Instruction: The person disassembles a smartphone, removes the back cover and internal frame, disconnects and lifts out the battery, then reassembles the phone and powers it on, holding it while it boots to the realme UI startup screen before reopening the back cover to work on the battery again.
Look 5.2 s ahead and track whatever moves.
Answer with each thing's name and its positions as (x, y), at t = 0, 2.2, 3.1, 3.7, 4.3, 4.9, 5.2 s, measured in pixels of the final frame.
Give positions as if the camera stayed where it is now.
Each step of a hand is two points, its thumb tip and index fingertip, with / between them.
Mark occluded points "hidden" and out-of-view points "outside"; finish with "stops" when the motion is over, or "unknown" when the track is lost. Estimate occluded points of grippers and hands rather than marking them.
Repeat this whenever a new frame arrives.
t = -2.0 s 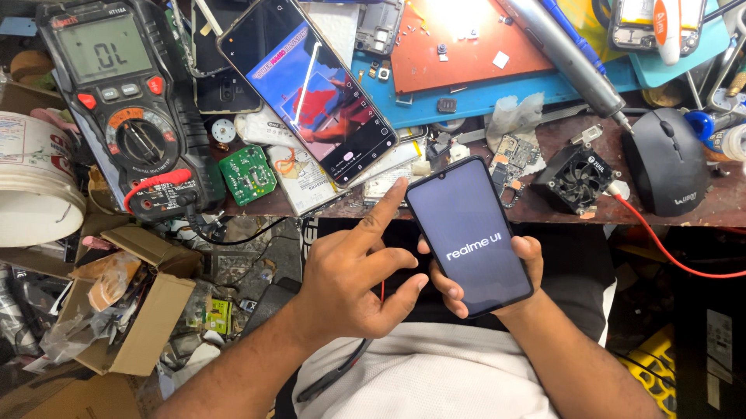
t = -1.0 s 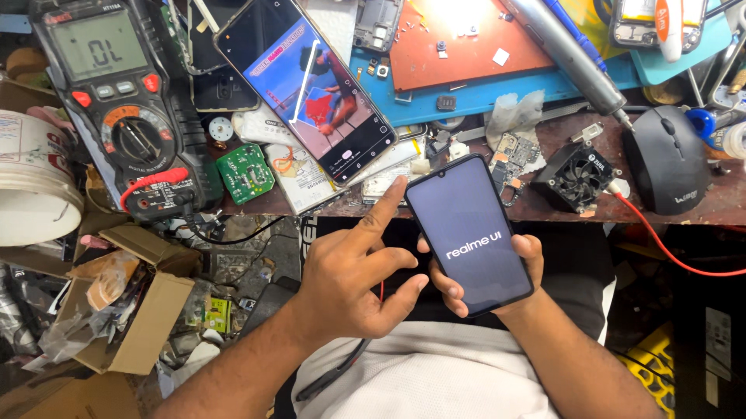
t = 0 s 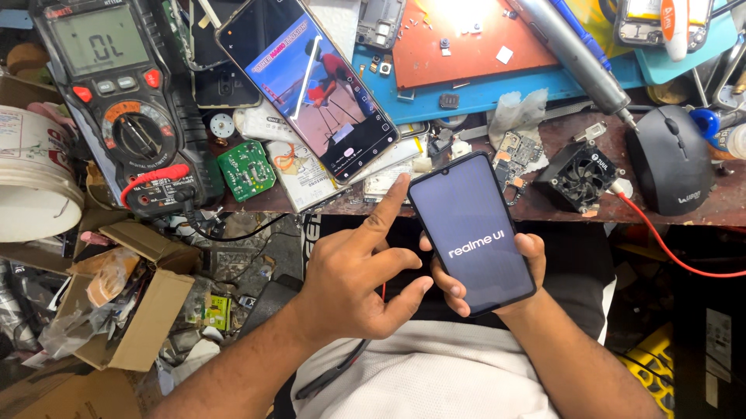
black realme smartphone: (472, 234) (399, 223) (455, 229) (445, 239) (438, 249) (452, 239) (450, 222)
right hand: (528, 235)/(435, 214) (452, 226)/(391, 227) (512, 233)/(430, 224) (501, 248)/(416, 218) (482, 267)/(416, 220) (500, 247)/(428, 224) (507, 232)/(438, 226)

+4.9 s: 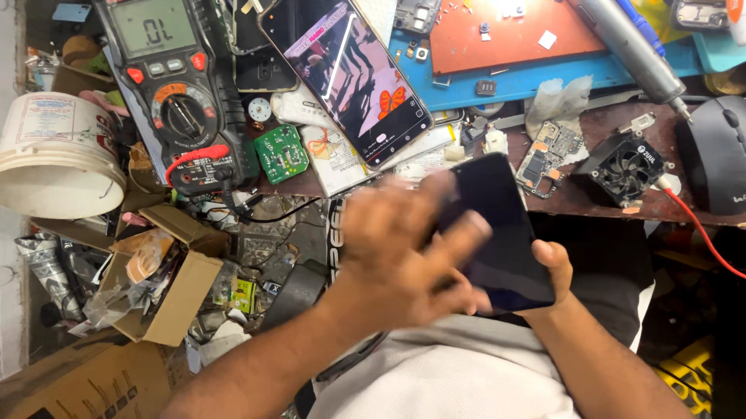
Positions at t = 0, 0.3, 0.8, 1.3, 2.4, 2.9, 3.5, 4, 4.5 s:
black realme smartphone: (495, 235) (494, 218) (486, 225) (459, 236) (504, 252) (500, 251) (479, 228) (481, 236) (474, 254)
small square phone component: hidden hidden hidden hidden hidden hidden hidden (444, 220) (431, 196)
left hand: (477, 300)/(464, 225) (492, 347)/(496, 267) (497, 381)/(480, 301) (432, 276)/(428, 192) (458, 280)/(453, 201) (455, 280)/(449, 200) (462, 284)/(448, 212) (463, 278)/(467, 241) (444, 266)/(459, 226)
right hand: (549, 245)/(469, 218) (557, 230)/(480, 221) (544, 247)/(471, 215) (447, 294)/(465, 232) (562, 279)/(480, 230) (561, 279)/(478, 225) (456, 275)/(503, 222) (449, 269)/(518, 236) (542, 299)/(580, 236)

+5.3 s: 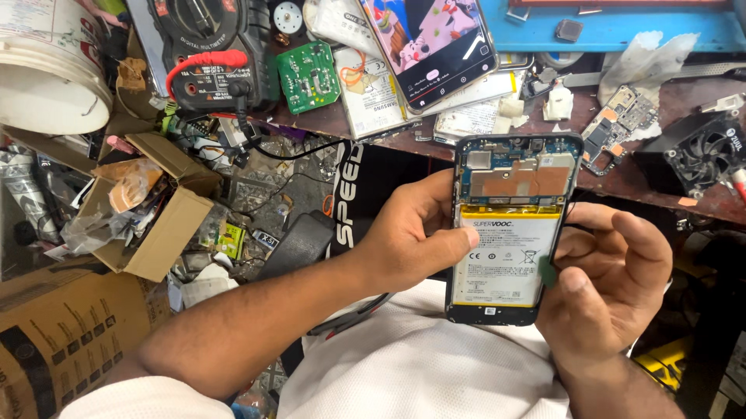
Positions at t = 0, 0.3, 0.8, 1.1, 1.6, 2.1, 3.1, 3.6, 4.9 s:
black realme smartphone: (513, 229) (510, 229) (508, 226) (507, 226) (506, 224) (505, 222) (508, 224) (506, 222) (500, 215)
right hand: (572, 272)/(624, 221) (563, 270)/(618, 219) (562, 258)/(612, 211) (556, 256)/(615, 208) (525, 256)/(614, 202) (513, 253)/(611, 198) (515, 254)/(610, 201) (513, 253)/(604, 203) (510, 237)/(574, 177)

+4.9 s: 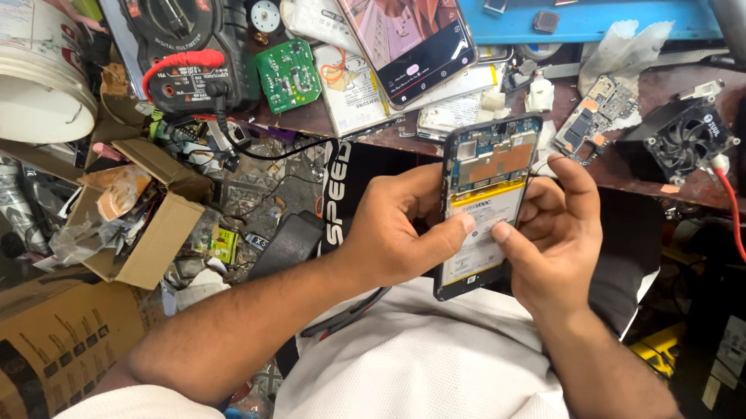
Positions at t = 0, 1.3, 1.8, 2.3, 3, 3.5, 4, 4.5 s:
black realme smartphone: (486, 207) (493, 217) (491, 215) (482, 225) (405, 177) (604, 166) (414, 264) (504, 173)
left hand: (462, 223)/(479, 181) (467, 249)/(495, 198) (464, 248)/(494, 196) (456, 242)/(468, 214) (395, 215)/(397, 186) (386, 212)/(388, 193) (491, 286)/(507, 243) (443, 187)/(482, 145)
right hand: (497, 229)/(559, 167) (507, 222)/(609, 196) (497, 220)/(568, 181) (576, 218)/(670, 186) (450, 266)/(492, 212) (570, 252)/(599, 162) (459, 339)/(490, 305) (484, 245)/(579, 188)

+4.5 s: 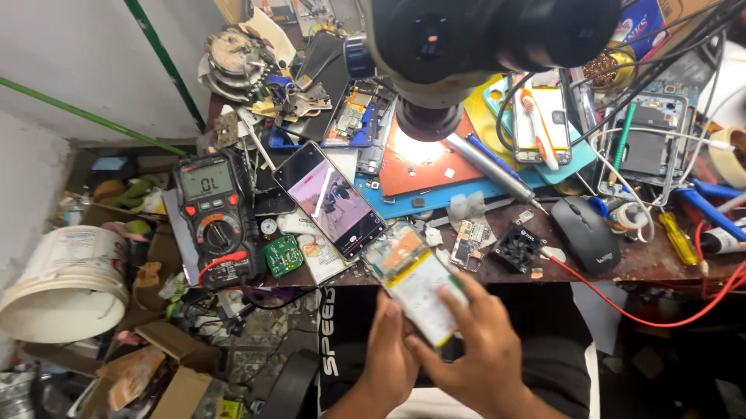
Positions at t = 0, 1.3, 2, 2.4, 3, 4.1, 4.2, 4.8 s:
black realme smartphone: (417, 285) (387, 289) (389, 312) (384, 318) (387, 326) (394, 332) (392, 331) (391, 326)
small square phone component: hidden (366, 248) (380, 269) (361, 272) (365, 280) (400, 169) stops
left hand: (384, 302)/(409, 271) (356, 275)/(384, 263) (369, 280)/(392, 279) (368, 283)/(391, 281) (372, 291)/(375, 313) (363, 290)/(393, 274) (364, 291)/(395, 276) (360, 291)/(385, 270)
right hand: (418, 336)/(448, 284) (408, 231)/(409, 218) (381, 279)/(364, 263) (380, 288)/(360, 267) (373, 296)/(372, 278) (401, 176)/(412, 172) (400, 180)/(411, 176) (403, 176)/(419, 176)

